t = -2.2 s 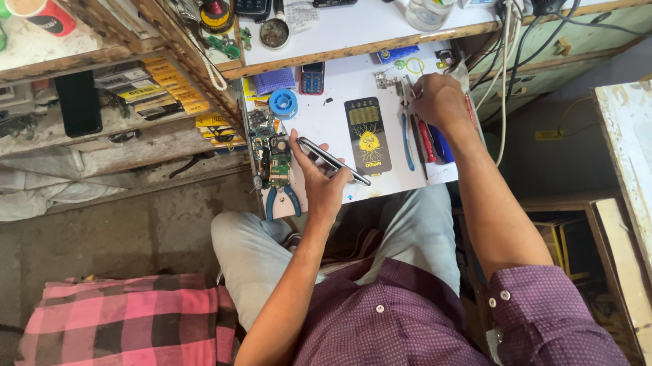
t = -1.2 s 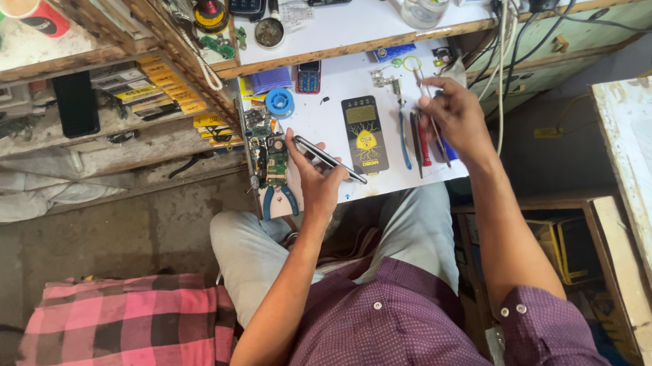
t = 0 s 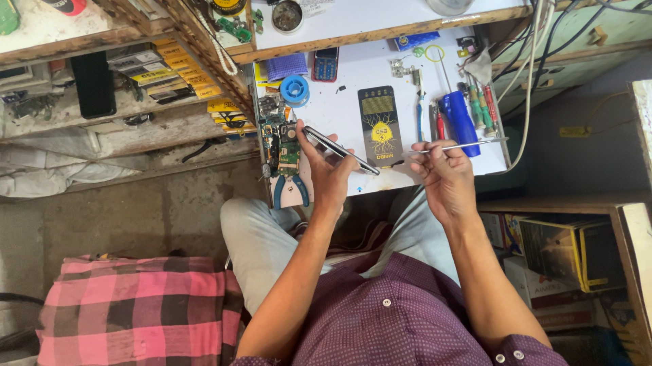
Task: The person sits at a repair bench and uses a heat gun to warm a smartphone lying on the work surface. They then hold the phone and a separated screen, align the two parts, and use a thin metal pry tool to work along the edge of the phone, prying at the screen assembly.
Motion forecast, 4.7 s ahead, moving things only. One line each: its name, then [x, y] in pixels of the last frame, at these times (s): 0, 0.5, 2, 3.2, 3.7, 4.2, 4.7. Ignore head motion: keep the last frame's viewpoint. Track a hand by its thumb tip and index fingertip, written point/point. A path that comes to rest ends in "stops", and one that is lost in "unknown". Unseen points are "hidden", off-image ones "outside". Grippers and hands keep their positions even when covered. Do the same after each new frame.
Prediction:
thin metal pry tool: [453, 146] [443, 140] [443, 197] [438, 182] [436, 184] [429, 192] [424, 221]
left hand: [352, 160]/[298, 124] [354, 158]/[301, 123] [354, 156]/[301, 123] [358, 161]/[303, 122] [367, 172]/[301, 126] [361, 169]/[296, 130] [353, 175]/[292, 133]
right hand: [438, 149]/[432, 147] [427, 160]/[434, 125] [401, 185]/[399, 178] [395, 178]/[390, 172] [395, 180]/[389, 173] [393, 186]/[388, 179] [389, 204]/[387, 196]

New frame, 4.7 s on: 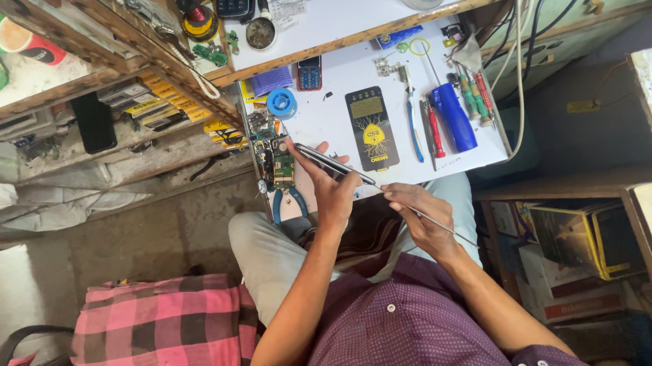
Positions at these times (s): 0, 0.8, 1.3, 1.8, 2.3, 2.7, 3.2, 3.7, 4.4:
thin metal pry tool: [428, 217] [440, 191] [437, 192] [422, 207] [435, 201] [424, 210] [432, 196] [425, 206] [439, 203]
left hand: [353, 177]/[288, 142] [360, 171]/[293, 142] [362, 171]/[294, 140] [362, 172]/[295, 139] [360, 172]/[295, 138] [358, 171]/[294, 137] [350, 171]/[290, 139] [335, 169]/[312, 137] [341, 170]/[325, 135]
right hand: [391, 203]/[388, 195] [397, 189]/[391, 183] [395, 187]/[390, 183] [393, 196]/[390, 189] [396, 192]/[390, 186] [393, 198]/[387, 190] [393, 191]/[385, 186] [383, 192]/[379, 184] [391, 192]/[385, 184]

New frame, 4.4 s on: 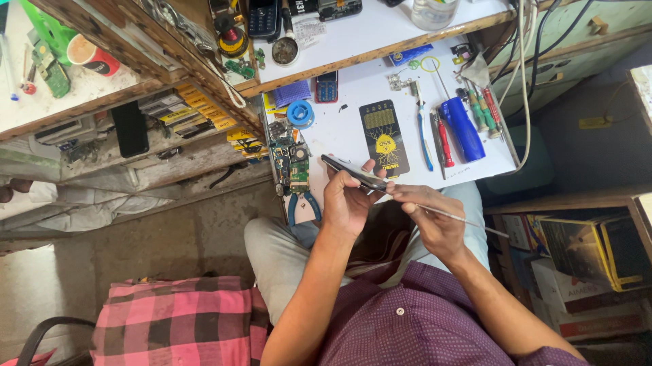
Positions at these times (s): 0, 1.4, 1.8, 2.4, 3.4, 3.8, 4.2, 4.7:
black smartphone: [356, 174] [356, 161] [359, 160] [360, 158] [358, 164] stops
thin metal pry tool: [450, 216] [456, 186] [460, 177] [462, 178] [454, 215] [442, 228] [446, 226] [448, 212]
left hand: [355, 181]/[340, 148] [365, 163]/[320, 142] [366, 165]/[322, 147] [373, 172]/[324, 141] [363, 178]/[339, 140] [363, 178]/[332, 139] [363, 180]/[338, 140] [363, 179]/[333, 143]
right hand: [403, 203]/[398, 196] [415, 181]/[407, 178] [418, 179]/[409, 179] [419, 181]/[411, 180] [410, 199]/[406, 194] [400, 205]/[396, 197] [401, 207]/[396, 197] [407, 199]/[402, 194]

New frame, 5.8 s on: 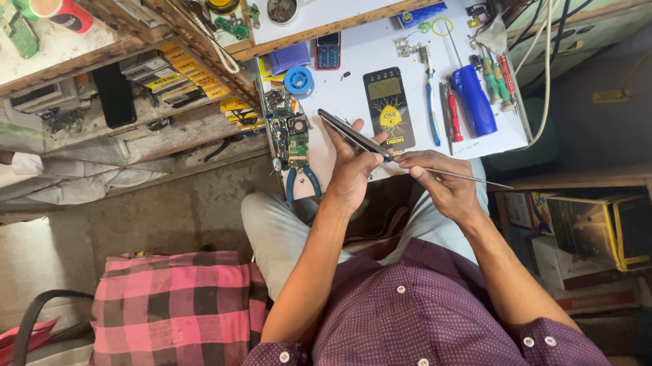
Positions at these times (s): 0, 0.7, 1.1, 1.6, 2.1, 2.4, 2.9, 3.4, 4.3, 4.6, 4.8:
thin metal pry tool: [453, 175] [453, 173] [452, 176] [454, 174] [450, 182] [434, 188] [454, 168] [431, 189] [445, 183] [446, 178] [430, 186]
left hand: [376, 159]/[326, 117] [366, 134]/[319, 124] [367, 135]/[320, 125] [374, 128]/[323, 123] [370, 141]/[328, 118] [367, 143]/[331, 112] [373, 139]/[324, 118] [373, 144]/[325, 119] [385, 142]/[329, 114] [378, 146]/[325, 115] [371, 148]/[323, 116]
right hand: [411, 169]/[404, 166] [413, 158]/[404, 152] [412, 161]/[402, 155] [416, 158]/[407, 152] [408, 164]/[402, 157] [405, 172]/[401, 165] [416, 159]/[406, 158] [408, 172]/[404, 168] [408, 167]/[405, 163] [408, 167]/[404, 164] [405, 173]/[401, 169]

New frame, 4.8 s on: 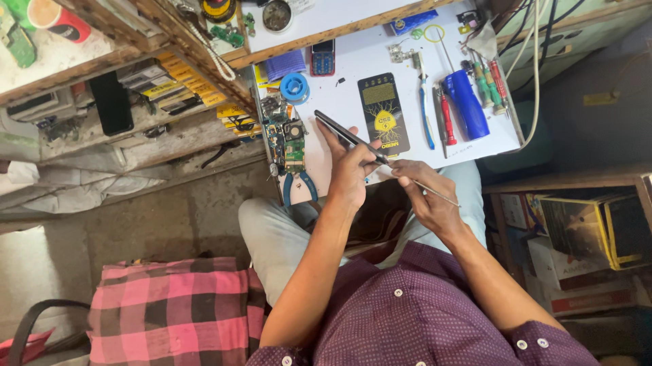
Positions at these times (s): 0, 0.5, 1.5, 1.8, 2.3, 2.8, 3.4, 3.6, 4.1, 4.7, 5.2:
black smartphone: [351, 137] [347, 139] [346, 137] [350, 136] [352, 133] [354, 132] [354, 133] [359, 132] [361, 128] stops
thin metal pry tool: [426, 188] [414, 193] [407, 188] [432, 176] [442, 166] [448, 176] [451, 175] [459, 183] [460, 188] stops
left hand: [367, 152]/[318, 122] [362, 155]/[314, 122] [362, 154]/[314, 121] [366, 150]/[316, 120] [368, 142]/[319, 124] [353, 139]/[356, 126] [354, 137]/[357, 124] [357, 140]/[364, 125] [370, 149]/[339, 105] [377, 152]/[335, 106] [378, 150]/[332, 109]
right hand: [400, 176]/[397, 172] [391, 180]/[390, 173] [390, 177]/[389, 169] [397, 167]/[393, 164] [403, 161]/[396, 158] [405, 163]/[399, 156] [409, 160]/[402, 153] [414, 163]/[408, 157] [415, 168]/[415, 162] stops

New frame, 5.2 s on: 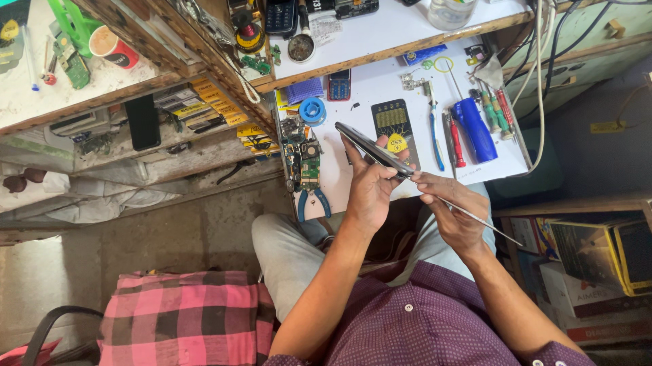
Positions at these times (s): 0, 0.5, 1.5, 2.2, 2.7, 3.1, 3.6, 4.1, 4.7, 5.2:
left hand: [388, 170]/[344, 132] [391, 170]/[343, 135] [393, 168]/[339, 143] [398, 170]/[335, 137] [396, 169]/[333, 134] [397, 168]/[335, 132] [396, 164]/[331, 137] [397, 165]/[330, 138] [393, 167]/[331, 139] [392, 169]/[340, 132]

